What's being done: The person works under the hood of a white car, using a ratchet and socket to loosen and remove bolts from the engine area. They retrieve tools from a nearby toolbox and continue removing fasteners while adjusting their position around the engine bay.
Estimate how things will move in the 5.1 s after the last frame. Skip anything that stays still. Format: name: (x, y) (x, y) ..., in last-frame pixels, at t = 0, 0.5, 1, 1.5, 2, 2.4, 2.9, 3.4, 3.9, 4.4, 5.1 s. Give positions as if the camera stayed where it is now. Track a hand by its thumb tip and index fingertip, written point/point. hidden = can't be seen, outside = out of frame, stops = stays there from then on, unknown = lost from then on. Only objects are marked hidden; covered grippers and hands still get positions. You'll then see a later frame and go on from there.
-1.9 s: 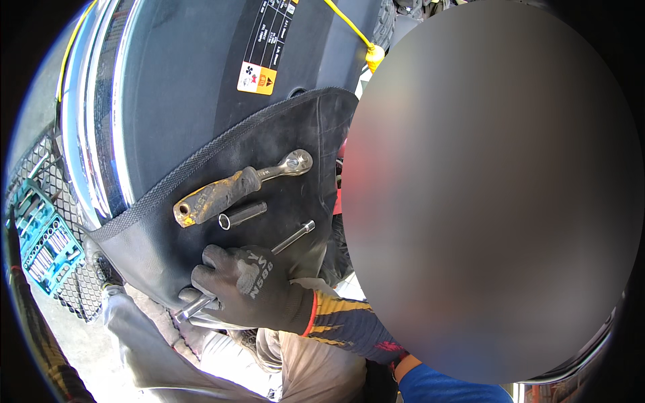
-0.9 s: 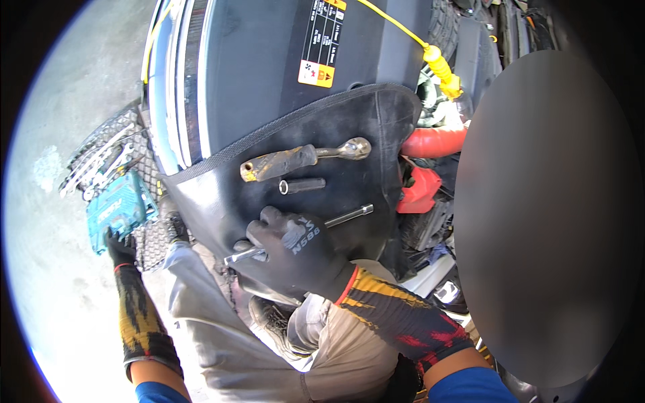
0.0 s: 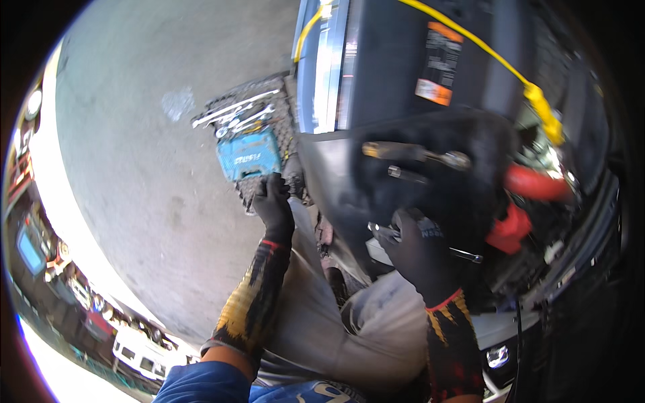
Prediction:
long chrome extension bar: (425, 243) hidden hidden hidden hidden hidden (419, 230) (415, 220) hidden hidden (366, 255)
teal socket set case: (249, 155) (252, 157) (247, 144) (245, 136) stops
chrome deep socket: hidden hidden (247, 151) (247, 151) (247, 150) (247, 152) (258, 163) (288, 195) hidden hidden (229, 278)
left hand: (274, 174)/(279, 175) (242, 171)/(251, 170) (225, 119)/(226, 114) (262, 158)/(256, 155) (266, 154)/(260, 144) (260, 156)/(256, 153) (345, 202)/(354, 184) (322, 201)/(323, 187) (256, 157)/(253, 155) (251, 151)/(249, 148) (285, 201)/(294, 194)
right hand: (388, 230)/(402, 220) (398, 236)/(418, 231) (414, 248)/(426, 233) (404, 243)/(416, 226) (405, 248)/(414, 226) (393, 242)/(405, 236) (382, 224)/(396, 216) (393, 223)/(407, 221) (416, 238)/(430, 235) (409, 244)/(414, 220) (369, 267)/(372, 253)

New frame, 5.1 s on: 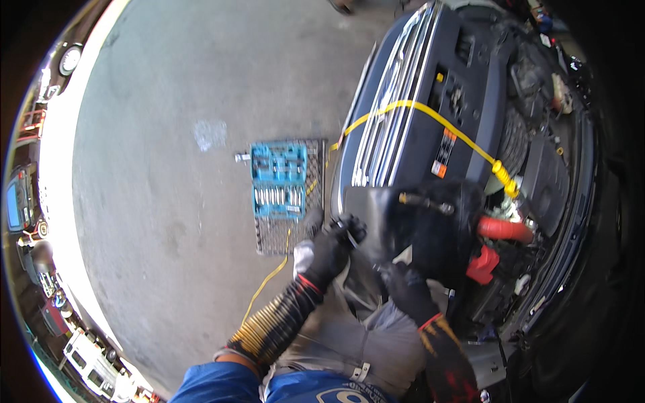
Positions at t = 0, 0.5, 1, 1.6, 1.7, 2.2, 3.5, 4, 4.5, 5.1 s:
long chrome extension bar: (388, 270) (395, 275) (386, 297) (496, 304) (514, 309) (526, 256) (500, 247) (506, 244) (503, 245) (496, 246)
chrome deep socket: (352, 238) (379, 240) (424, 255) (466, 269) (491, 275) (523, 236) hidden hidden hidden hidden
left hand: (343, 224)/(349, 221) (376, 226)/(379, 228) (377, 251)/(378, 253) (443, 262)/(440, 255) (458, 248)/(455, 231) (454, 182)/(464, 147) stops
right hand: (390, 278)/(392, 269) (388, 273)/(387, 267) (371, 293)/(369, 294) (533, 342)/(529, 322) (543, 351)/(543, 330) (534, 295)/(521, 278) (487, 244)/(486, 254) (495, 243)/(491, 250) (495, 255)/(487, 254) (479, 252)/(487, 255)

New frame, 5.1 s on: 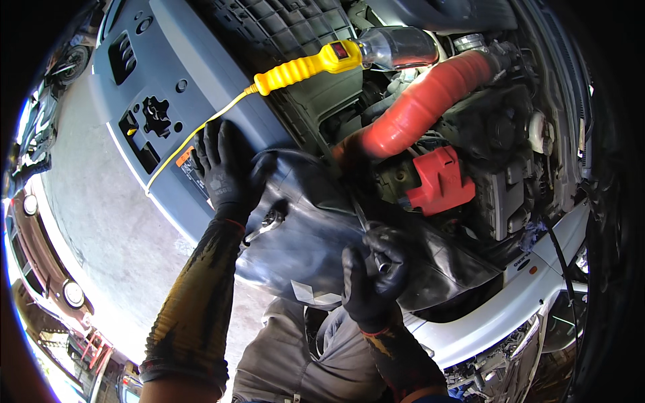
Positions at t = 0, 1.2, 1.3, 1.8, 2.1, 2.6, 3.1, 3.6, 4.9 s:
long chrome extension bar: (365, 224) (382, 219) (382, 219) (370, 222) (378, 222) (371, 224) (366, 204) (378, 221) (374, 220)
left hand: (270, 154)/(224, 121) (299, 158)/(250, 120) (285, 157)/(235, 121) (278, 155)/(227, 120) (274, 154)/(226, 120) (275, 155)/(228, 120) (271, 157)/(225, 123) (272, 154)/(224, 120) (266, 153)/(224, 122)
right hand: (349, 252)/(373, 238) (425, 245)/(416, 215) (419, 252)/(401, 228) (380, 254)/(389, 233) (386, 258)/(392, 221) (385, 262)/(388, 234) (376, 249)/(376, 216) (356, 339)/(364, 308) (362, 253)/(388, 222)

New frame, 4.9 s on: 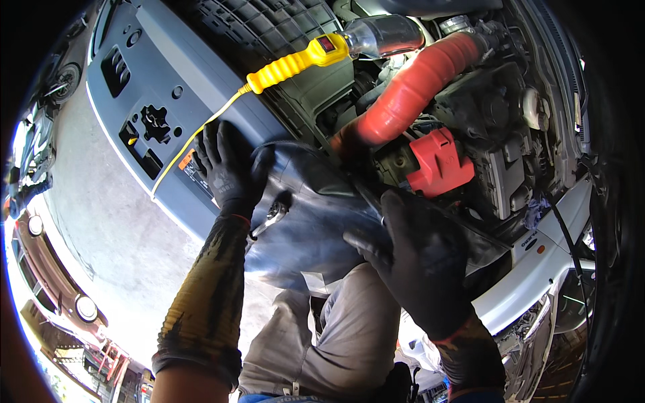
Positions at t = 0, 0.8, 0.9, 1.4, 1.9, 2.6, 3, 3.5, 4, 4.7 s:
long chrome extension bar: (371, 201) (381, 191) (381, 192) (387, 193) (386, 198) (578, 111) (542, 29) (537, 30) (515, 24) (516, 29)
chrome deep socket: hidden hidden hidden hidden hidden (515, 85) (498, 40) (496, 43) (489, 54) (488, 54)
right hand: (364, 236)/(386, 204) (379, 236)/(379, 216) (378, 238)/(381, 222) (385, 250)/(383, 231) (372, 224)/(378, 213) unknown

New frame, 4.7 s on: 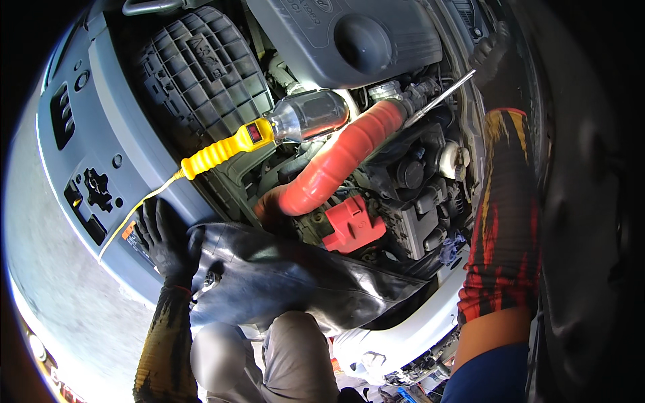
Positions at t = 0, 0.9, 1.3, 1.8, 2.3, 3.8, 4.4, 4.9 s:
right hand: (508, 27)/(493, 33) (490, 23)/(498, 48) (502, 24)/(490, 38) (493, 32)/(484, 32) (504, 49)/(499, 35) (492, 45)/(489, 39) (489, 40)/(487, 30) (490, 37)/(490, 38)

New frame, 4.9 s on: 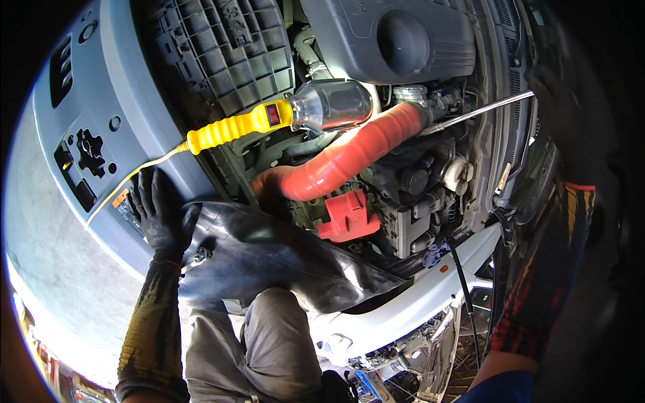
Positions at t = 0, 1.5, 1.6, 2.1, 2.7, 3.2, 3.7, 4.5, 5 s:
long chrome extension bar: (484, 109) (486, 114) (485, 117) (482, 114) (487, 131) (486, 120) (489, 116) stops
right hand: (533, 79)/(532, 79) (534, 96)/(529, 81) (536, 95)/(533, 84) (531, 86)/(529, 76) (542, 123)/(538, 110) (540, 99)/(532, 93) (551, 107)/(531, 90) (554, 91)/(509, 65) (550, 103)/(528, 86)

